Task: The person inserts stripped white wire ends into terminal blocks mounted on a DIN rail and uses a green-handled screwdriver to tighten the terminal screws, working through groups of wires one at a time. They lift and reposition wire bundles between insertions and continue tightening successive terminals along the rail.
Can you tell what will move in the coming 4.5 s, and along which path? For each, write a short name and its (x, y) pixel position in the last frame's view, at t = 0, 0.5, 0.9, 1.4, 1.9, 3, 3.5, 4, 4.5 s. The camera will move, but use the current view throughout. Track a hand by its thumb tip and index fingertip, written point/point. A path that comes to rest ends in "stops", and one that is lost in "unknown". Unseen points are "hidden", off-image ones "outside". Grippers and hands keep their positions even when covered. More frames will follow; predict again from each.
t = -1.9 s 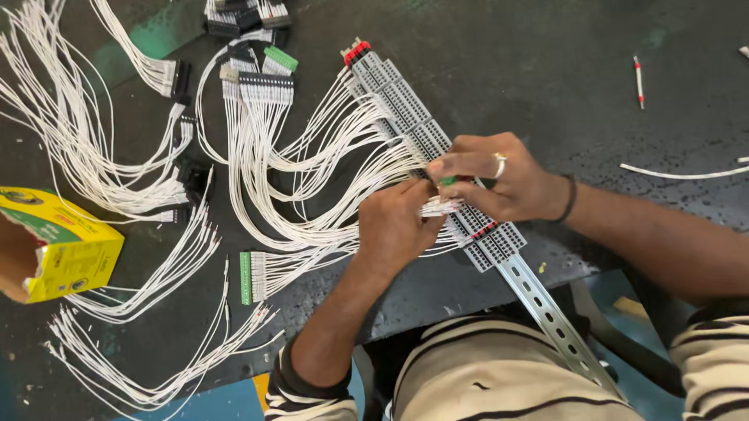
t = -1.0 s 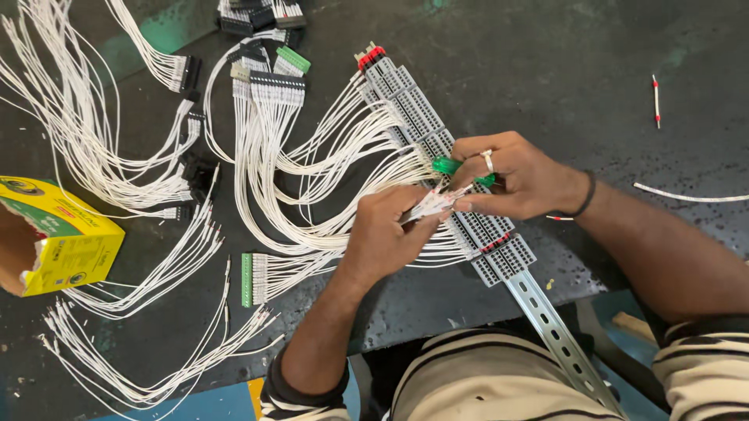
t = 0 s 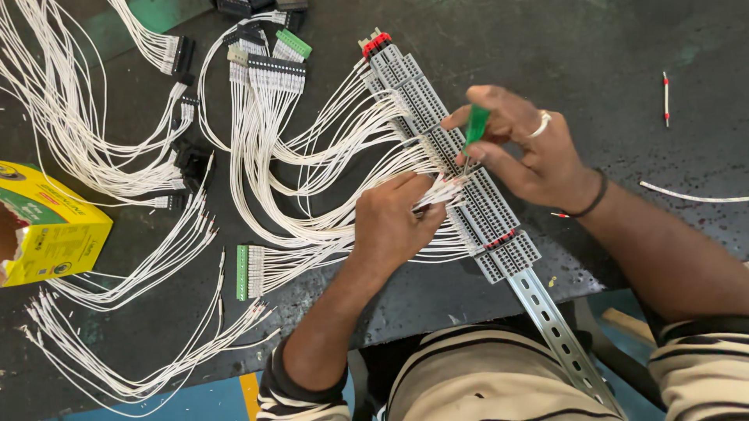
green-handled screwdriver: (473, 134) (462, 171) (471, 127) (468, 160) (474, 146) (468, 161) (473, 155) (482, 182) (476, 216)
bundle of white wires with stripped ends: (433, 195) (440, 188) (430, 193) (426, 194) (436, 202) (429, 199) (428, 196) (451, 252) (455, 254)
left hand: (440, 203)/(432, 190) (452, 196)/(439, 186) (430, 201)/(424, 188) (439, 198)/(427, 185) (439, 211)/(434, 193) (442, 208)/(427, 197) (431, 201)/(430, 181) (457, 265)/(458, 237) (460, 265)/(464, 233)
right hand: (472, 150)/(470, 93) (472, 177)/(459, 159) (488, 150)/(472, 150) (466, 194)/(460, 178) (471, 162)/(474, 100) (475, 190)/(465, 181) (465, 193)/(464, 174) (482, 210)/(465, 151) (474, 236)/(453, 209)

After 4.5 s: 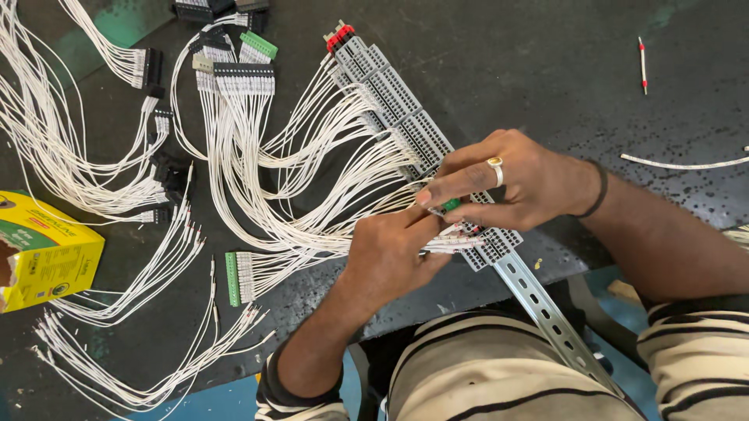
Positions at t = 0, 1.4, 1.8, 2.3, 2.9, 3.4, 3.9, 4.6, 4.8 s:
green-handled screwdriver: (452, 205) (454, 159) (455, 152) (445, 116) (442, 157) (432, 138) (428, 155) (459, 67) (449, 136)
bundle of white wires with stripped ends: (440, 243) (418, 190) (410, 189) (414, 173) (417, 184) (415, 164) (410, 177) (394, 177) (405, 184)
left hand: (447, 254)/(448, 222) (427, 200)/(418, 189) (417, 195)/(409, 182) (420, 185)/(410, 176) (430, 183)/(417, 169) (431, 165)/(417, 150) (428, 173)/(412, 164) (412, 180)/(412, 173) (427, 184)/(414, 186)
right hand: (453, 224)/(427, 200) (457, 193)/(449, 176) (449, 185)/(444, 168) (444, 131)/(444, 70) (425, 175)/(411, 166) (431, 148)/(419, 122) (432, 162)/(412, 139) (470, 100)/(464, 98) (458, 169)/(446, 162)

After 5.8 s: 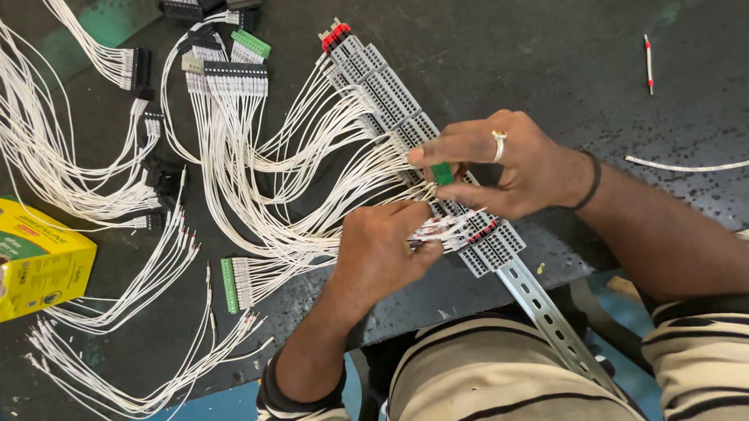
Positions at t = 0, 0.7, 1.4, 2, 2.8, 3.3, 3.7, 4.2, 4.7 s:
green-handled screwdriver: (444, 175) (444, 181) (568, 56) (459, 140) (448, 154) (442, 165) (444, 233) (585, 44) (452, 138)
bundle of white wires with stripped ends: (435, 230) (434, 221) (429, 205) (409, 186) (427, 216) (426, 211) (420, 230) (419, 203) (409, 179)
left hand: (435, 241)/(422, 228) (445, 232)/(441, 206) (434, 211)/(438, 197) (431, 190)/(418, 175) (435, 223)/(431, 207) (434, 216)/(422, 201) (439, 225)/(434, 206) (419, 208)/(417, 193) (411, 190)/(406, 143)
right hand: (443, 198)/(417, 155) (439, 201)/(414, 166) (537, 93)/(542, 65) (450, 178)/(448, 163) (449, 175)/(428, 111) (446, 187)/(419, 140) (451, 214)/(432, 206) (498, 114)/(500, 95) (453, 174)/(439, 167)

